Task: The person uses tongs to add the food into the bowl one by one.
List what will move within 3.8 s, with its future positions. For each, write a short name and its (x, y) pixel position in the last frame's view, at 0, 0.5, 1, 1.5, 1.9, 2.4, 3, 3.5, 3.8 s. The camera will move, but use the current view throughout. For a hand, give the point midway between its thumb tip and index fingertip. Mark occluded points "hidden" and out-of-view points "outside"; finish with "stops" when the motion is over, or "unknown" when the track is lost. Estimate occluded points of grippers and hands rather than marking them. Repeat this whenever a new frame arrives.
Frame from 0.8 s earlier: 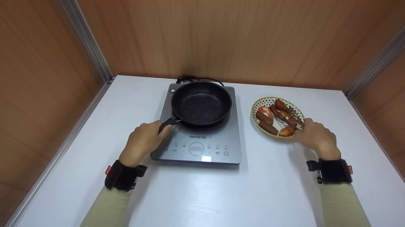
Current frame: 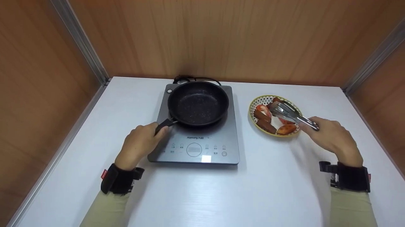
metal tongs: (296, 117) (288, 126) (288, 128) (288, 129) (287, 129) (287, 129) (291, 124) (286, 114) (273, 108)
brown rectangular meat piece: (266, 127) (266, 127) (266, 127) (266, 127) (264, 125) (264, 125) (268, 119) (265, 103) (249, 98)
right hand: (300, 123) (291, 129) (291, 131) (290, 132) (288, 133) (289, 132) (292, 127) (290, 119) (274, 113)

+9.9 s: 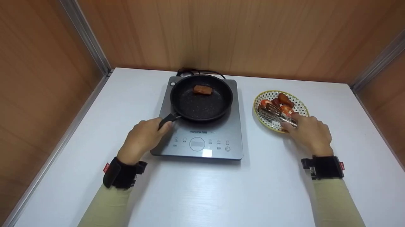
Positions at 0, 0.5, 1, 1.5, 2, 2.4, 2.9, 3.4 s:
dark brown meat piece: (266, 112) (266, 112) (266, 112) (266, 113) (266, 112) (266, 111) (266, 109) (267, 103)

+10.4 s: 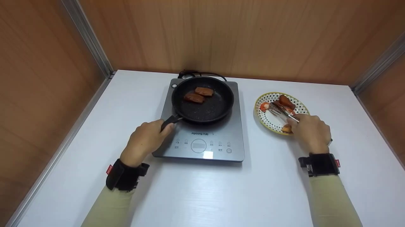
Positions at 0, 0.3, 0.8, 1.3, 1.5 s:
metal tongs: (286, 113) (287, 112) (288, 109) (283, 105) (278, 104)
curved orange and white shrimp: (266, 107) (267, 105) (267, 101) (260, 96) (253, 95)
right hand: (287, 118) (289, 118) (289, 116) (285, 110) (280, 111)

